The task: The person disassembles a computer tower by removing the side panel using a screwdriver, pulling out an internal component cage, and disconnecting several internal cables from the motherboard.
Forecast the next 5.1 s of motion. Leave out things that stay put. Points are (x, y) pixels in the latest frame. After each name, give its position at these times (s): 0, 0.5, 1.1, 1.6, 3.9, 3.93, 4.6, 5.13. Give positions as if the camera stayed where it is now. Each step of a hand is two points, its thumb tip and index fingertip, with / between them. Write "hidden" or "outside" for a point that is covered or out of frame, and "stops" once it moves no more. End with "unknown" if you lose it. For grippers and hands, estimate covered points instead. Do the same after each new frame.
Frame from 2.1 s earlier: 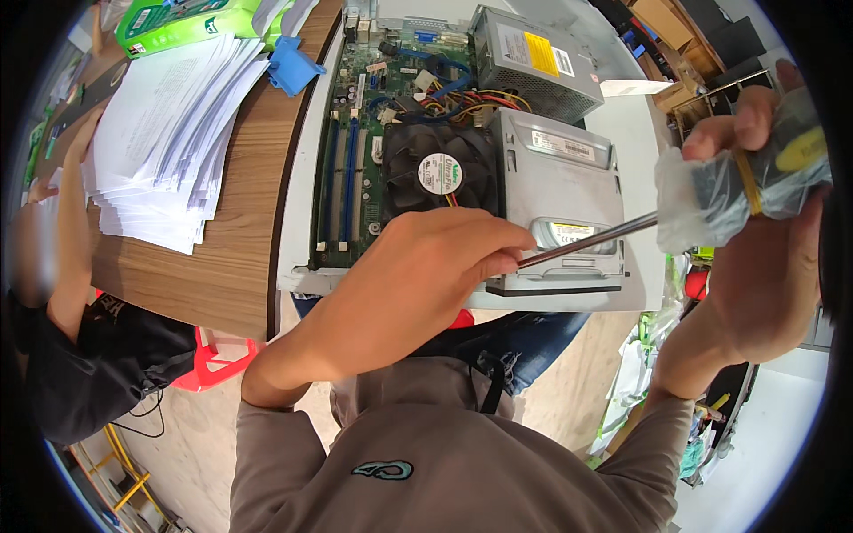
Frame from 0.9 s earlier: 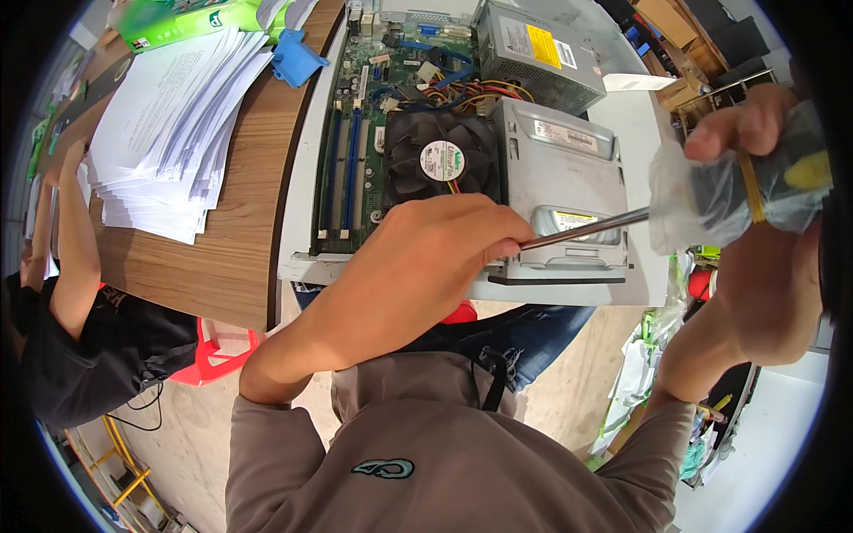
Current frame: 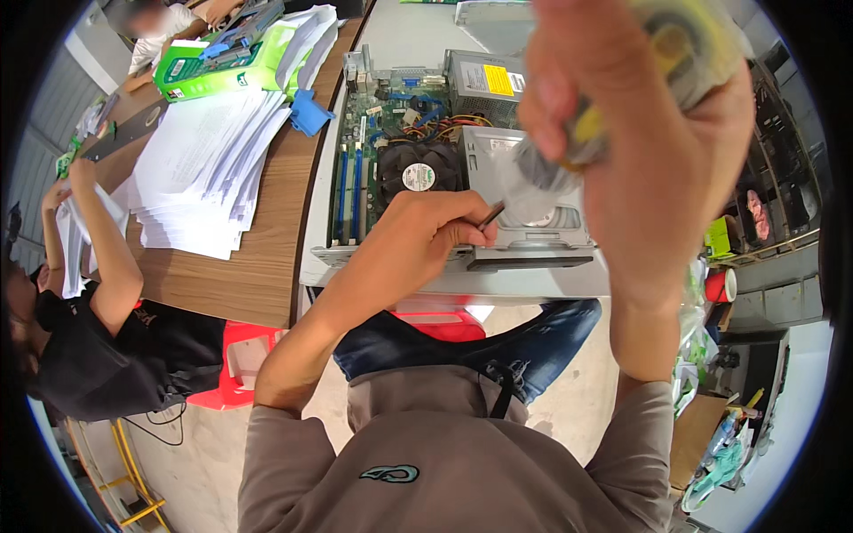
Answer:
yellow and black screwdriver with plastic-wrapped handle: (580, 136) (555, 105) (593, 86) (558, 79) (597, 32) (588, 26) (626, 79) (618, 105)
left hand: (469, 229)/(486, 227) (475, 235)/(472, 227) (479, 240)/(467, 229) (452, 229)/(460, 224) (436, 249)/(432, 236) (445, 250)/(440, 237) (468, 249)/(469, 229) (474, 256)/(479, 231)
right hand: (535, 128)/(532, 35) outside outside outside (573, 61)/outside (570, 63)/outside (583, 106)/outside (620, 97)/(661, 16)

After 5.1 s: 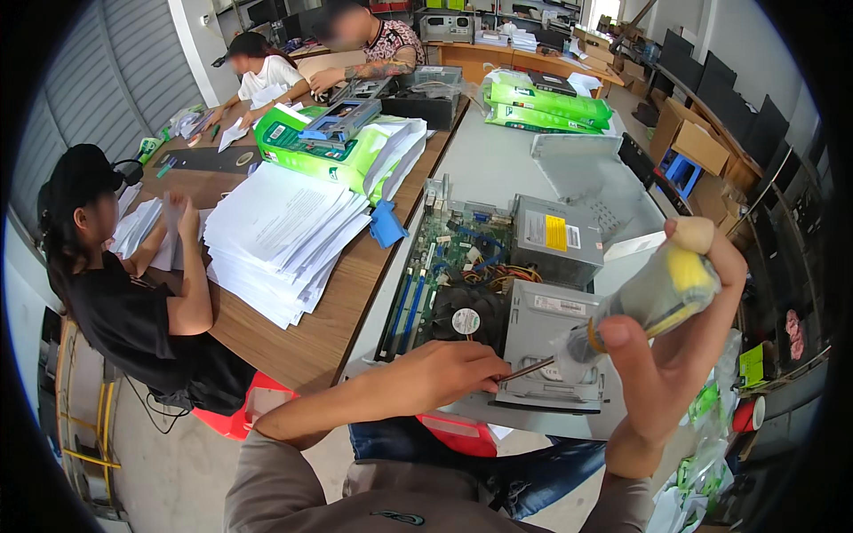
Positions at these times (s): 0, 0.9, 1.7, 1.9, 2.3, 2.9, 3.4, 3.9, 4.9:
yellow and black screwdriver with plastic-wrapped handle: (616, 320) (595, 328) (588, 329) (594, 336) (621, 326) (635, 312) (610, 302) (639, 318) (613, 308)
right hand: (610, 324)/(688, 215) (602, 318)/(730, 206) (613, 323)/(718, 202) (640, 350)/(702, 202) (665, 330)/(689, 226) (679, 299)/(695, 198) (635, 284)/(654, 169) (669, 322)/(685, 200) (641, 312)/(676, 171)

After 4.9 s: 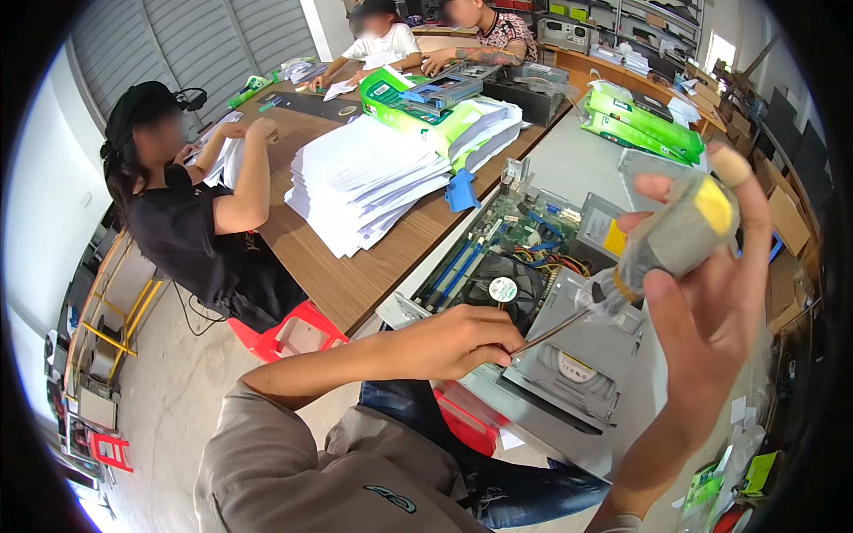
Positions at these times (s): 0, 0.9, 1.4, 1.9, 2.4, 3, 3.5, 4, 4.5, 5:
yellow and black screwdriver with plastic-wrapped handle: (629, 277) (716, 240) (773, 251) (764, 286) (726, 307) (726, 309) (711, 323) (715, 326) (714, 330) (716, 338)
left hand: (508, 362)/(513, 351) (493, 333)/(510, 326) (678, 228)/(675, 228) (704, 224)/(696, 227) (659, 231)/(653, 225) (570, 196)/(544, 198) (462, 234)/(453, 240) (393, 235)/(394, 248) (396, 244)/(397, 245) (414, 252)/(415, 251)
right hand: (652, 275)/(718, 155) (741, 271)/(745, 152) (803, 243)/(814, 246) (787, 283)/(795, 301) (738, 293)/(744, 296) (723, 292)/(734, 297) (729, 299)/(740, 300) (731, 303)/(740, 304) (732, 306)/(738, 308) (736, 309)/(739, 312)

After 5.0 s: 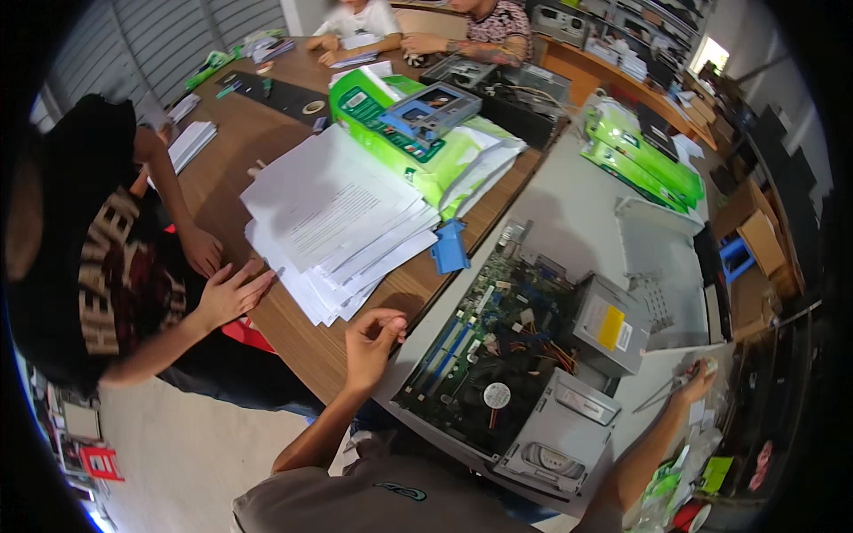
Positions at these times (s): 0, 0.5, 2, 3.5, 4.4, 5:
yellow and black screwdriver with plastic-wrapped handle: (681, 381) (683, 382) (647, 403) (644, 399) (630, 398) outside
left hand: (400, 319)/(401, 315) (410, 321)/(410, 318) (553, 360)/(547, 355) (402, 303)/(401, 296) (298, 393)/(291, 392) (336, 514)/(331, 516)
right hand: (704, 358)/(706, 361) (707, 358)/(711, 359) (667, 388)/(681, 381) (655, 387)/(672, 382) (637, 387)/(656, 372) outside

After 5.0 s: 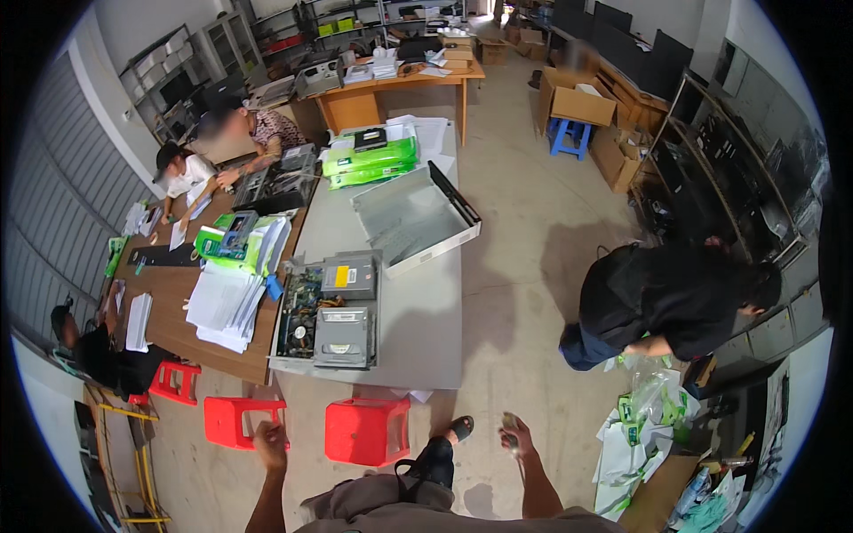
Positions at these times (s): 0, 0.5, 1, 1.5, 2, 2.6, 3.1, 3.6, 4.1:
yellow and black screwdriver with plastic-wrapped handle: (512, 434) (493, 499) (461, 493) hidden hidden hidden hidden hidden (114, 421)
left hand: (281, 430)/(277, 430) (306, 518)/(304, 519) outside outside outside outside outside (169, 524)/(170, 524) (114, 469)/(114, 470)
right hand: (504, 428)/(504, 415) (479, 502)/(481, 490) (444, 492)/(440, 477) (446, 492)/(443, 477) (429, 486)/(425, 470) (451, 475)/(453, 468) (380, 467)/(383, 449) (286, 498)/(284, 485) (116, 426)/(112, 417)

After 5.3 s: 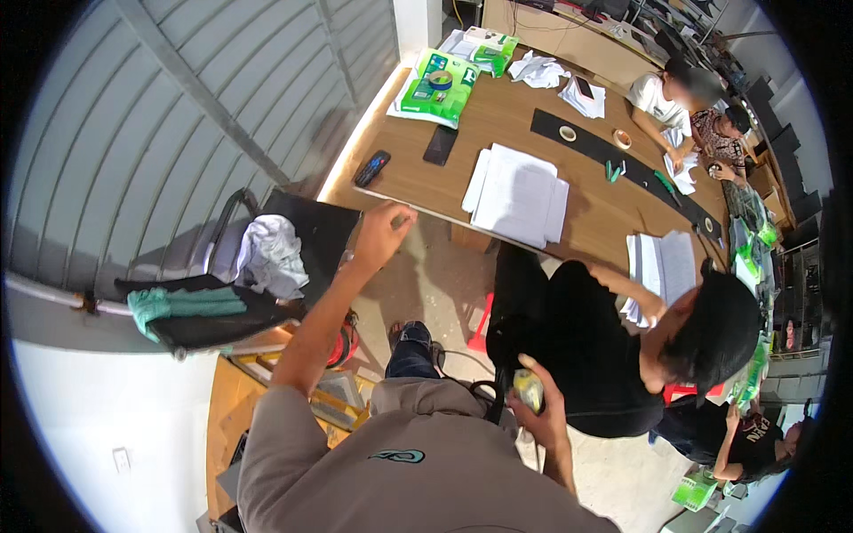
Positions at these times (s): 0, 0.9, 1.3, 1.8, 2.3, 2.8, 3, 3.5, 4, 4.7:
yellow and black screwdriver with plastic-wrapped handle: (528, 393) (494, 257) (532, 303) outside outside outside (692, 527) (745, 456) (771, 380) (767, 329)
roll of blue tape: (440, 80) (456, 52) (602, 85) outside outside (703, 532) (725, 511) (763, 447) (782, 372) (786, 316)
left hand: (413, 215)/(413, 211) (450, 91)/(454, 90) (532, 169)/(545, 166) outside outside outside (696, 515)/(696, 514) (744, 457)/(744, 456) (775, 384)/(775, 383) (768, 321)/(768, 320)
right hand: (510, 406)/(521, 364) (478, 251)/(501, 247) (511, 304)/(549, 278) outside outside outside (698, 520)/(696, 518) (746, 451)/(743, 453) (771, 376)/(770, 377) (768, 321)/(765, 323)

